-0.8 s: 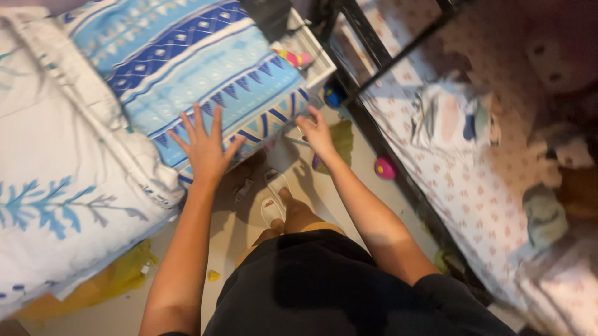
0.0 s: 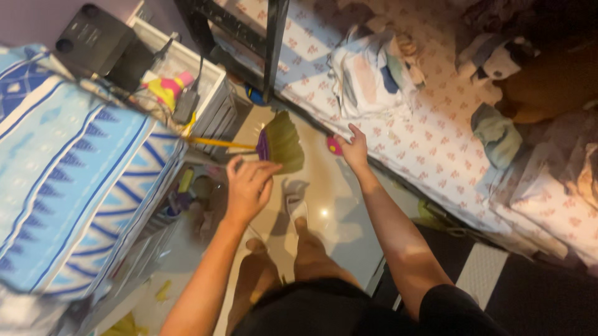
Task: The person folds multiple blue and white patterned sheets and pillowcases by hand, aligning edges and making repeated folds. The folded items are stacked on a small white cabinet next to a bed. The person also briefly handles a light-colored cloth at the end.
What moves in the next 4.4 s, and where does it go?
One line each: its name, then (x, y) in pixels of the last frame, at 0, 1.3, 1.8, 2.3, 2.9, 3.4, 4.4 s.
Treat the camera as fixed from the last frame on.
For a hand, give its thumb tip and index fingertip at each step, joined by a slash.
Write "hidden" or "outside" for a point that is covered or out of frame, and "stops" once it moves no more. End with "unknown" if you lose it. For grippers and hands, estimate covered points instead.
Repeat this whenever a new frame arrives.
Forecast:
white sheet with multicolored patches: (372, 77) (393, 50) (442, 72) (360, 146) (296, 156) (242, 176) (207, 290)
left hand: (269, 176)/(277, 167) (338, 137)/(339, 127) (354, 114)/(355, 124) (325, 126)/(334, 125) (305, 165)/(302, 167) (133, 234)/(139, 208) (175, 304)/(174, 277)
right hand: (337, 135)/(351, 125) (430, 69)/(423, 57) (477, 68)/(460, 56) (427, 131)/(398, 132) (344, 148)/(340, 138) (381, 110)/(363, 106) (151, 294)/(144, 267)

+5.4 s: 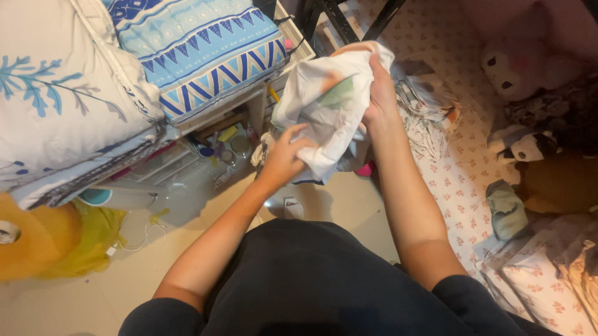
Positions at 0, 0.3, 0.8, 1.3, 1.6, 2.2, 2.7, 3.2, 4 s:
white sheet with multicolored patches: (325, 110) (323, 125) (290, 162) (234, 127) (242, 134) (274, 160) (253, 122) (280, 122) (288, 168)
left hand: (299, 160)/(311, 134) (280, 101)/(281, 95) (331, 91)/(314, 87) (71, 25)/outside (93, 46)/(103, 41) (287, 127)/(292, 103) (189, 49)/(183, 28) (224, 93)/(224, 66) (303, 139)/(316, 118)
right hand: (373, 53)/(347, 50) (357, 57)/(370, 41) (327, 115)/(333, 96) (355, 150)/(358, 142) (374, 114)/(365, 113) (307, 125)/(304, 103) (340, 136)/(338, 120) (380, 96)/(360, 84) (320, 137)/(310, 130)

